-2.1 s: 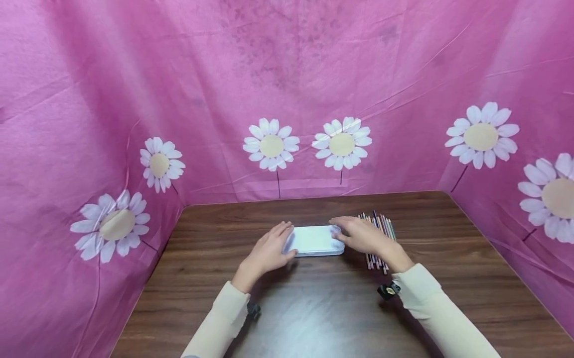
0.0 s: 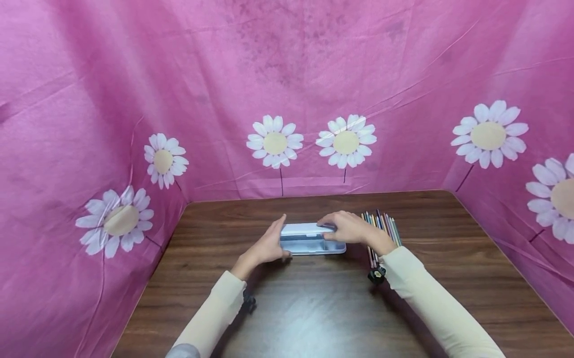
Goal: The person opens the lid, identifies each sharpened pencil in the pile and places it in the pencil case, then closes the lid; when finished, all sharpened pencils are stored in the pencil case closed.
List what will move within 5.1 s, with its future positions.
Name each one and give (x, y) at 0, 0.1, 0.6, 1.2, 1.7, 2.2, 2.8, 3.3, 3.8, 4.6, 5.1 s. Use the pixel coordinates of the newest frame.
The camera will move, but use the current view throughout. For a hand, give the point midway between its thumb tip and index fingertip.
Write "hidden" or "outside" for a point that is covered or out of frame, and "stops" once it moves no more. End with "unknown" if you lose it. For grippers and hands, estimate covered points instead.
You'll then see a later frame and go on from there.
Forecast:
light blue pencil: (400, 243) (400, 243) (400, 243) (400, 243) (400, 243) (400, 243) (400, 243) (402, 244) (405, 246) (402, 239) (374, 224)
right hand: (326, 233) (326, 230) (337, 201) (342, 203) (349, 201) (390, 206) (411, 242) (410, 246) (413, 245) (409, 241) (382, 226)

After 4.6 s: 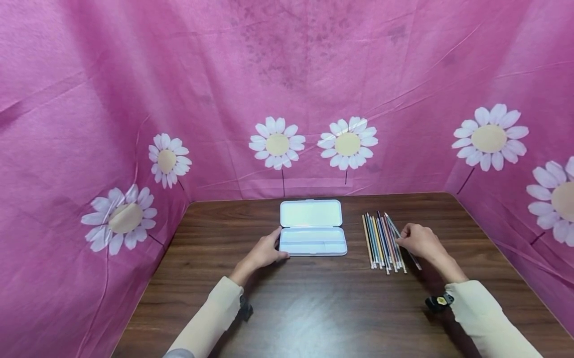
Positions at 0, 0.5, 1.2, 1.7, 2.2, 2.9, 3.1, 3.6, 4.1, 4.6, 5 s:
light blue pencil: (403, 241) (374, 224) (336, 222) (320, 227) (315, 235) (312, 239) stops
right hand: (410, 242) (382, 227) (342, 225) (326, 229) (320, 236) (319, 240) (321, 240) (321, 238) (352, 228) (399, 234) (413, 249)

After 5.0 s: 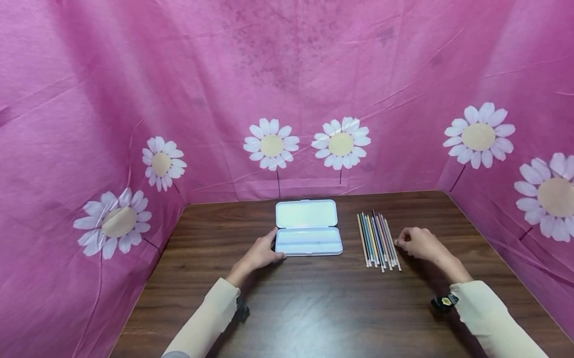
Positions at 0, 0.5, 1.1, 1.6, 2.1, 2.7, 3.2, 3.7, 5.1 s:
pale yellow pencil: (393, 245) (394, 244) (399, 247) (391, 236) (359, 220) (318, 219) (310, 228) (308, 239) (309, 240)
right hand: (407, 247) (405, 246) (408, 250) (398, 239) (364, 224) (328, 222) (321, 230) (315, 239) (359, 214)

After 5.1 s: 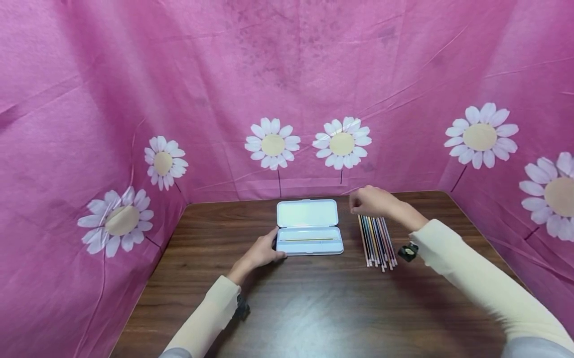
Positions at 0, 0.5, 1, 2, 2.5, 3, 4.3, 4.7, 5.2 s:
pale mint pencil: hidden (390, 242) (391, 242) (395, 243) (395, 239) (372, 224) (315, 226) (311, 232) (310, 237)
right hand: (360, 213) (399, 227) (401, 244) (402, 243) (401, 241) (380, 226) (323, 229) (319, 232) (318, 237)

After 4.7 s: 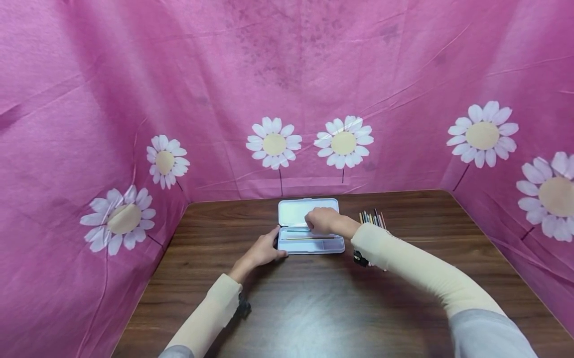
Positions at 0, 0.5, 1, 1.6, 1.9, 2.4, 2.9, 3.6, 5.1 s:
dark teal pencil: hidden hidden hidden hidden hidden (381, 241) (382, 241) (383, 242) (339, 215)
right hand: (321, 231) (319, 236) (318, 236) (340, 223) (366, 221) (390, 233) (393, 236) (390, 238) (343, 216)

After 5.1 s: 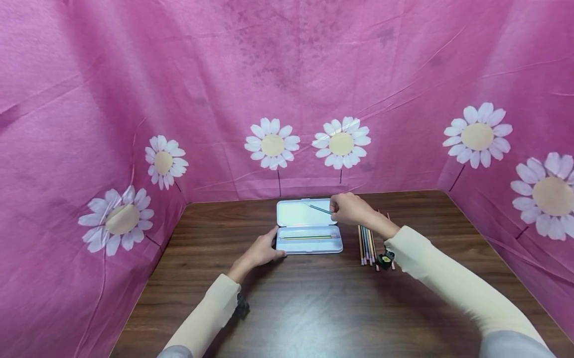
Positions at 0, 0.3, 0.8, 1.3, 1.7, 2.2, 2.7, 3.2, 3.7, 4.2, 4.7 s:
dark teal pencil: (337, 215) (324, 215) (312, 226) (309, 232) stops
right hand: (342, 216) (331, 217) (320, 226) (314, 230) (314, 233) (314, 234) (330, 222) (361, 225) (376, 234) (384, 235) (383, 237)

